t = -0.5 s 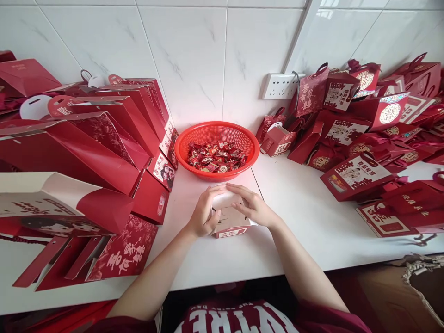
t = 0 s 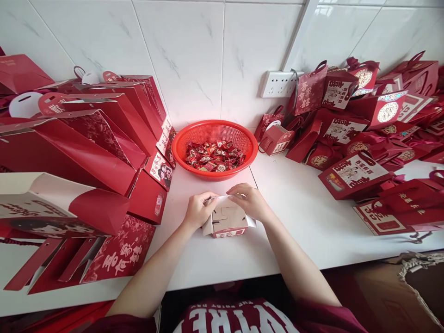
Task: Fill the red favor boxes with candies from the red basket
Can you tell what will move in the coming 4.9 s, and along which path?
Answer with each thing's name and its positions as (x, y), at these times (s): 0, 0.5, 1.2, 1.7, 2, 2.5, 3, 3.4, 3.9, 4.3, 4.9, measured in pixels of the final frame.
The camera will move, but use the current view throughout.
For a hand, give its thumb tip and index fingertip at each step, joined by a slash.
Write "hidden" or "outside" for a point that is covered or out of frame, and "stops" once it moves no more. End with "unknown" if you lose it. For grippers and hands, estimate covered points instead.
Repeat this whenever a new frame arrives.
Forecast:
red favor box with white interior: (228, 218) (223, 215) (220, 213) (224, 220) (222, 218) (222, 214) (223, 213) (222, 212) (222, 208) stops
olive-gold and red wrapped candy: hidden hidden hidden hidden hidden (223, 146) (212, 218) stops
left hand: (218, 199)/(220, 200) (210, 193)/(212, 193) (207, 194)/(213, 192) (208, 198)/(215, 197) (205, 197)/(211, 196) (206, 195)/(212, 195) (210, 193)/(214, 189) (204, 176)/(211, 171) (204, 141)/(201, 142) (202, 146)/(200, 149) (205, 140)/(204, 139)
right hand: (230, 196)/(226, 197) (228, 236)/(223, 223) (226, 199)/(221, 199) (213, 172)/(197, 167) (204, 164)/(202, 163) (221, 151)/(210, 152) (234, 195)/(229, 196) stops

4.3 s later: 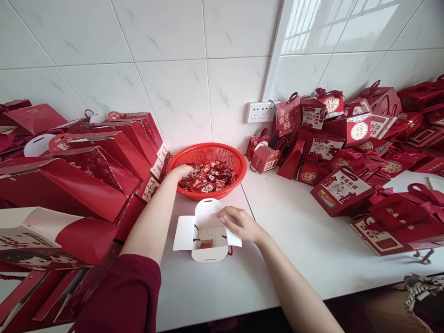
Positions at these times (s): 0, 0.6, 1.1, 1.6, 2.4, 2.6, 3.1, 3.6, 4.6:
dark red candy packet: hidden hidden hidden (189, 171) (211, 239) stops
left hand: (196, 169)/(195, 171) (198, 164)/(198, 163) (201, 179)/(204, 171) (197, 173)/(196, 170) (199, 219)/(208, 193) (198, 220)/(204, 207) (190, 219)/(202, 219) (182, 191)/(189, 189) (185, 194)/(190, 191)
right hand: (222, 219)/(218, 219) (222, 219)/(218, 219) (222, 219)/(218, 218) (221, 219)/(217, 219) (222, 219)/(217, 219) (222, 222)/(217, 220) (227, 181)/(223, 184) (211, 196)/(202, 191) unknown

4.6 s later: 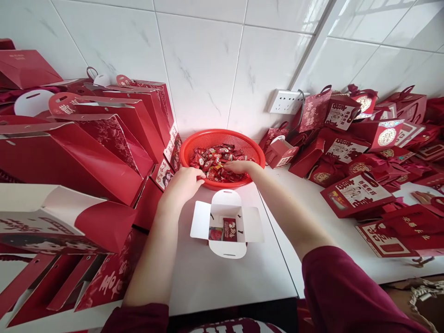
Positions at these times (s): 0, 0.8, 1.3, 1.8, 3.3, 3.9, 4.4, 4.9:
shiny gold and red wrapped candy: (214, 169) (214, 169) (214, 169) (221, 167) (234, 181) (221, 225) stops
left hand: (203, 180)/(206, 177) (203, 180)/(207, 178) (203, 180)/(206, 178) (202, 180)/(206, 178) (244, 191)/(245, 176) (221, 187)/(221, 175) (210, 181)/(214, 178) (200, 172)/(201, 168)

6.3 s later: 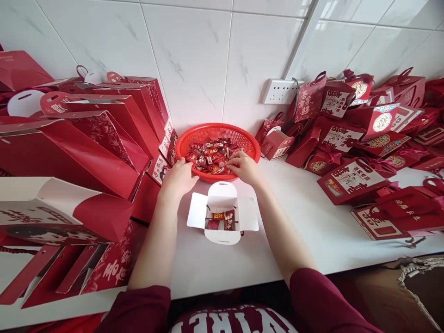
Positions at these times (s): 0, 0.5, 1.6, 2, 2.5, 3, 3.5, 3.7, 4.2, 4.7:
red favor box with white interior: (222, 216) (222, 216) (222, 216) (222, 216) (224, 219) (222, 217) (224, 221) (223, 223) (222, 225) (228, 239)
red and white wrapped candy: hidden hidden (224, 168) (217, 219) (217, 219) hidden hidden hidden hidden hidden
left hand: (198, 175)/(193, 163) (197, 174)/(194, 163) (196, 173)/(193, 164) (190, 181)/(196, 169) (199, 227)/(208, 208) (212, 225)/(214, 220) (212, 228)/(207, 203) (212, 228)/(205, 204) (212, 229)/(220, 216) (231, 242)/(229, 207)
right hand: (229, 164)/(225, 165) (231, 162)/(224, 158) (229, 181)/(222, 175) (249, 182)/(241, 182) (264, 256)/(249, 208) (240, 224)/(237, 212) (237, 226)/(242, 194) (238, 230)/(231, 211) (236, 229)/(226, 219) (246, 228)/(238, 209)

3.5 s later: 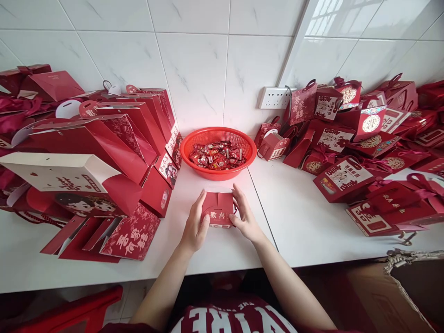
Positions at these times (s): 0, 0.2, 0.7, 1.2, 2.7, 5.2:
red favor box with white interior: (218, 209) (217, 211) (217, 213) (219, 220) (220, 225) hidden
left hand: (207, 213)/(204, 193) (207, 214)/(202, 193) (207, 215)/(215, 205) (220, 221)/(220, 192) (227, 241)/(221, 208) unknown
right hand: (228, 212)/(234, 185) (229, 215)/(223, 199) (228, 215)/(220, 207) (236, 213)/(230, 198) (228, 229)/(224, 206) (255, 174)/(252, 166)

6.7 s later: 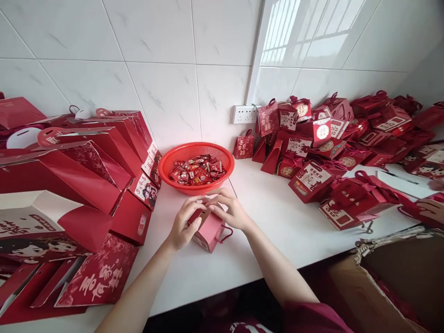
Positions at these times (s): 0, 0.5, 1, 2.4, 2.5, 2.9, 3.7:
red favor box with cord handle: (209, 227) (205, 220) (204, 219) (197, 219) (196, 223) (195, 220) (199, 215)
left hand: (201, 217)/(207, 209) (196, 229)/(207, 224) (190, 216)/(186, 221) (195, 217)/(199, 209) (196, 220)/(200, 212) (199, 229)/(202, 215) (204, 232)/(206, 213)
right hand: (212, 206)/(207, 206) (213, 210)/(207, 213) (218, 205)/(214, 197) (206, 216)/(202, 216) (204, 218)/(200, 219) (202, 225)/(197, 221) (211, 228)/(200, 215)

